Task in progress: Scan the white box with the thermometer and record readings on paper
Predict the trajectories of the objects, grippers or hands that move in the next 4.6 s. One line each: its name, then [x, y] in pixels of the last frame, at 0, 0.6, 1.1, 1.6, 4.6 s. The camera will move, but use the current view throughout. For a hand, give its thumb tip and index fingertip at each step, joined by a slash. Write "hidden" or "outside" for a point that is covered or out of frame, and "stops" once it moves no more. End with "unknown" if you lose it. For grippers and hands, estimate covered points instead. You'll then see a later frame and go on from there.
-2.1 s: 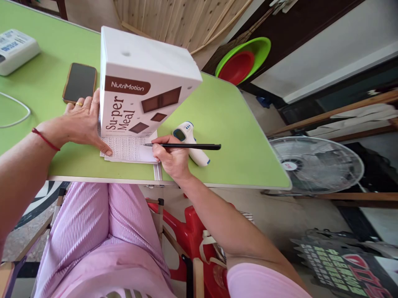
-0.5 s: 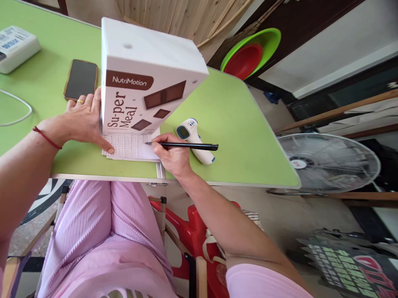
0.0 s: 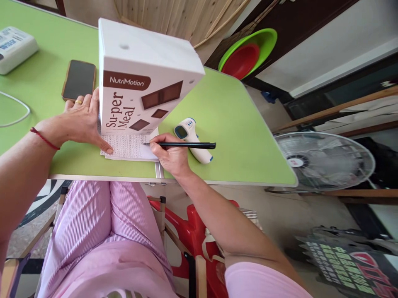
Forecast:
white and blue infrared thermometer: [191, 138] [191, 138] [191, 138] [191, 138] [198, 129]
black pen: [180, 145] [181, 146] [185, 145] [184, 144] [168, 156]
left hand: [117, 152]/[109, 97] [117, 150]/[107, 97] [115, 149]/[109, 97] [113, 149]/[109, 101] [122, 118]/[112, 90]
right hand: [150, 143]/[151, 147] [151, 143]/[152, 146] [154, 142]/[154, 145] [155, 143]/[153, 146] [185, 140]/[185, 133]

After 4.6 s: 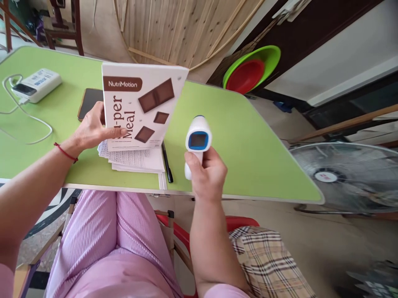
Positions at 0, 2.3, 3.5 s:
white and blue infrared thermometer: [197, 143] [151, 162] [150, 161]
left hand: [127, 134]/[120, 112] [125, 144]/[125, 121] [126, 146]/[126, 122]
right hand: [185, 153]/[187, 147] [143, 172]/[137, 174] [142, 171]/[138, 176]

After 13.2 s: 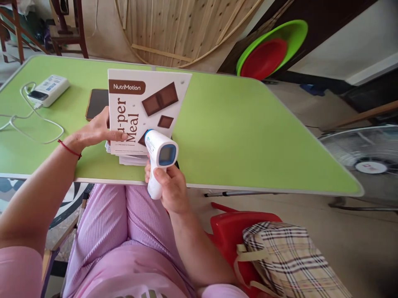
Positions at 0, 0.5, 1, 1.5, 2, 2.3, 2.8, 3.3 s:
white NutriMotion Super Meal box: [146, 110] [145, 110] [145, 108] [145, 108] [145, 108] [145, 108] [146, 108] [145, 95]
white and blue infrared thermometer: [160, 157] [156, 158] [155, 158] [154, 159] [154, 158] [154, 158] [156, 158] [198, 139]
left hand: [130, 141]/[132, 124] [130, 146]/[135, 122] [129, 145]/[136, 121] [131, 144]/[135, 125] [130, 146]/[136, 122] [129, 146]/[136, 120] [130, 143]/[134, 123] [129, 134]/[121, 96]
right hand: [152, 169]/[147, 170] [146, 169]/[144, 169] [145, 169]/[142, 173] [145, 168]/[142, 172] [145, 168]/[142, 169] [145, 170]/[142, 171] [149, 170]/[145, 172] [192, 146]/[199, 139]

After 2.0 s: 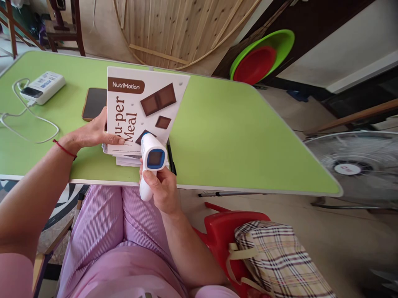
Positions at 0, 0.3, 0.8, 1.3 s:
white NutriMotion Super Meal box: [144, 108] [144, 109] [145, 108] [144, 95]
white and blue infrared thermometer: [152, 160] [152, 160] [154, 160] [195, 141]
left hand: [128, 147]/[134, 123] [127, 147]/[134, 121] [128, 144]/[132, 124] [127, 135]/[119, 96]
right hand: [143, 170]/[139, 170] [143, 171]/[140, 173] [146, 172]/[142, 173] [188, 148]/[196, 141]

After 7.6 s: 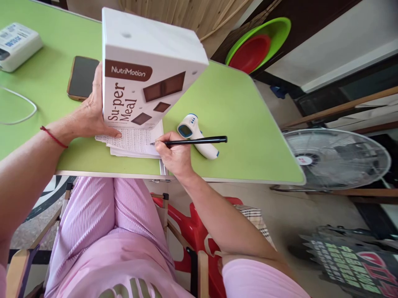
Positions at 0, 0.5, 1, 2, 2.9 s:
white NutriMotion Super Meal box: hidden hidden [141, 77] [143, 86] [145, 80]
white and blue infrared thermometer: [195, 134] [195, 134] [192, 128] [155, 142] [150, 133]
black pen: [190, 142] [169, 146] stops
right hand: [156, 141]/[158, 146] [169, 128]/[159, 128] [186, 138]/[194, 136] [147, 163]/[141, 170] [140, 155]/[136, 159]

